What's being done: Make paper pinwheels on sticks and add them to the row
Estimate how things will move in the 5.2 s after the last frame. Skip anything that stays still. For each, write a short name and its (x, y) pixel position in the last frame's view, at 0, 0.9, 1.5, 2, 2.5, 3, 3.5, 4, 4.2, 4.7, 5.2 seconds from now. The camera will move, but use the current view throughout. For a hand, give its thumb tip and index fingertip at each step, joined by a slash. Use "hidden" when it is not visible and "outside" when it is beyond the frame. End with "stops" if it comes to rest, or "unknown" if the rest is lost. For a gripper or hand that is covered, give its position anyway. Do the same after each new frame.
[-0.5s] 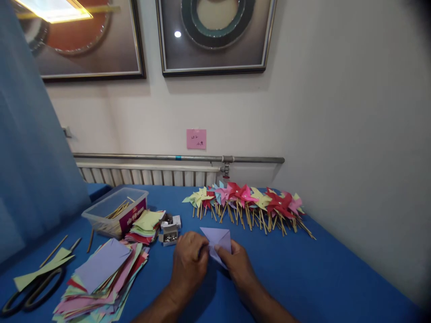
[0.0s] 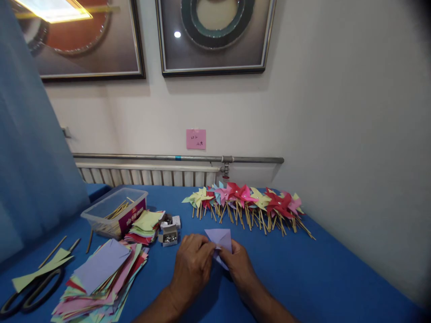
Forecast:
purple pinwheel paper: (220, 242) (220, 243) (220, 243) (218, 244) (216, 243) (216, 244) (215, 242) (216, 242) (216, 242) (212, 246) (210, 249)
left hand: (209, 248)/(217, 247) (209, 247)/(214, 250) (208, 248)/(214, 251) (208, 248)/(212, 254) (213, 244)/(207, 250) (213, 246)/(207, 251) (212, 246)/(207, 251) (214, 245)/(208, 252) (213, 245)/(208, 251) (213, 250)/(211, 247) (209, 254)/(207, 245)
right hand: (214, 243)/(212, 242) (214, 247)/(211, 243) (214, 244)/(211, 244) (213, 245)/(210, 243) (215, 245)/(211, 243) (213, 248)/(211, 245) (212, 248)/(210, 243) (212, 247)/(210, 243) (212, 246)/(210, 242) (210, 249)/(207, 244) (208, 255)/(205, 252)

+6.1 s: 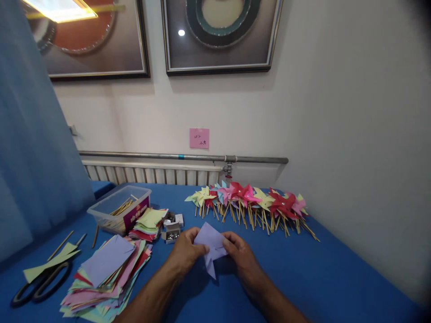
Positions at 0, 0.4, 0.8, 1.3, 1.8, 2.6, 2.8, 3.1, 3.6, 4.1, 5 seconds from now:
purple pinwheel paper: (211, 246) (213, 241) (216, 242) (216, 242) (219, 244) (217, 244) (216, 244) (217, 245) (220, 243) stops
left hand: (210, 250)/(209, 241) (213, 245)/(210, 237) (216, 248)/(212, 239) (214, 245)/(210, 239) (207, 243)/(211, 246) (211, 243)/(208, 246) (210, 241)/(206, 244) (207, 242)/(204, 246) (209, 248)/(216, 249) (210, 244)/(215, 248) (211, 245)/(217, 249)
right hand: (219, 240)/(217, 244) (212, 245)/(210, 236) (213, 245)/(211, 238) (214, 244)/(211, 240) (214, 243)/(212, 239) (215, 245)/(211, 241) (213, 248)/(210, 244) (213, 246)/(210, 243) (216, 243)/(213, 240) stops

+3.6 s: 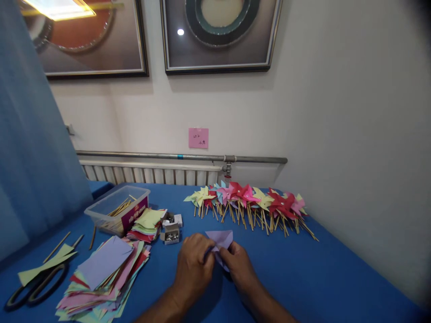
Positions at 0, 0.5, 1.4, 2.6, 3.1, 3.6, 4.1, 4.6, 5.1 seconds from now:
left hand: (208, 249)/(215, 250) (209, 245)/(214, 248) (210, 245)/(216, 249) (205, 240)/(211, 245) (217, 245)/(208, 252) (214, 245)/(208, 253) (214, 245)/(207, 252) (214, 243)/(207, 251) (216, 247)/(208, 254)

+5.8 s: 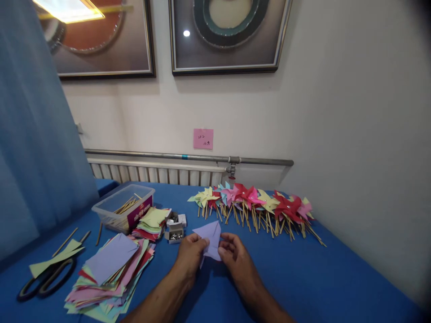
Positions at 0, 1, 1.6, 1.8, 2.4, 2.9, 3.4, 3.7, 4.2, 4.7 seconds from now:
purple pinwheel paper: (209, 240) (212, 239) (215, 242) (215, 242) (215, 242) (218, 246) (218, 247) (216, 244) stops
left hand: (211, 238)/(204, 245) (214, 239)/(207, 244) (219, 242)/(212, 247) (220, 243)/(213, 247) (221, 244)/(212, 249) (222, 247)/(215, 252) (220, 246)/(211, 252) (217, 246)/(213, 247) (218, 245)/(216, 246) (217, 242)/(211, 248)
right hand: (217, 247)/(219, 237) (218, 249)/(217, 255) (217, 245)/(226, 258) (218, 244)/(227, 259) (218, 249)/(224, 259) (225, 236)/(227, 234) (226, 241)/(224, 245) (219, 248)/(216, 252) (220, 248)/(215, 249) (221, 249)/(213, 245)

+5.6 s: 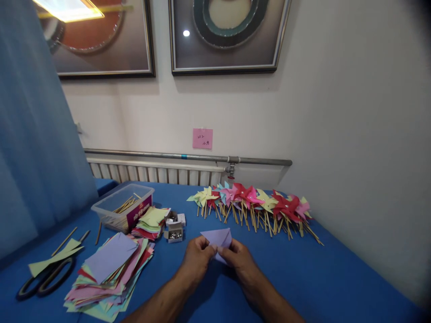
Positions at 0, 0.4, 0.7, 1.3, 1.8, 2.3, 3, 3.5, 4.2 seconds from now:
left hand: (219, 245)/(214, 249) (220, 247)/(214, 251) (219, 248)/(214, 252) (218, 246)/(214, 252) (221, 247)/(213, 252) (219, 248)/(214, 252) (221, 246)/(214, 252) (217, 243)/(213, 249) (214, 235)/(207, 245)
right hand: (216, 246)/(214, 240) (226, 234)/(226, 241) (224, 235)/(224, 242) (218, 244)/(219, 245) (217, 245)/(220, 247) (216, 247)/(220, 248) (217, 247)/(219, 249) (217, 245)/(220, 249) (218, 243)/(220, 247)

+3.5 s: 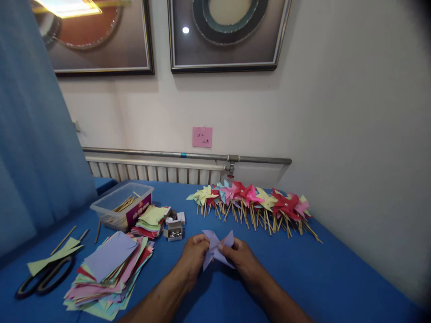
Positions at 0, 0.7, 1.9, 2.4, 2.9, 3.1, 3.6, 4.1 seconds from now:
left hand: (217, 241)/(213, 247) (214, 233)/(207, 243) (213, 239)/(210, 242) (213, 238)/(221, 235) (215, 240)/(213, 236) (213, 241)/(212, 244) (211, 240)/(209, 248) (209, 240)/(209, 247)

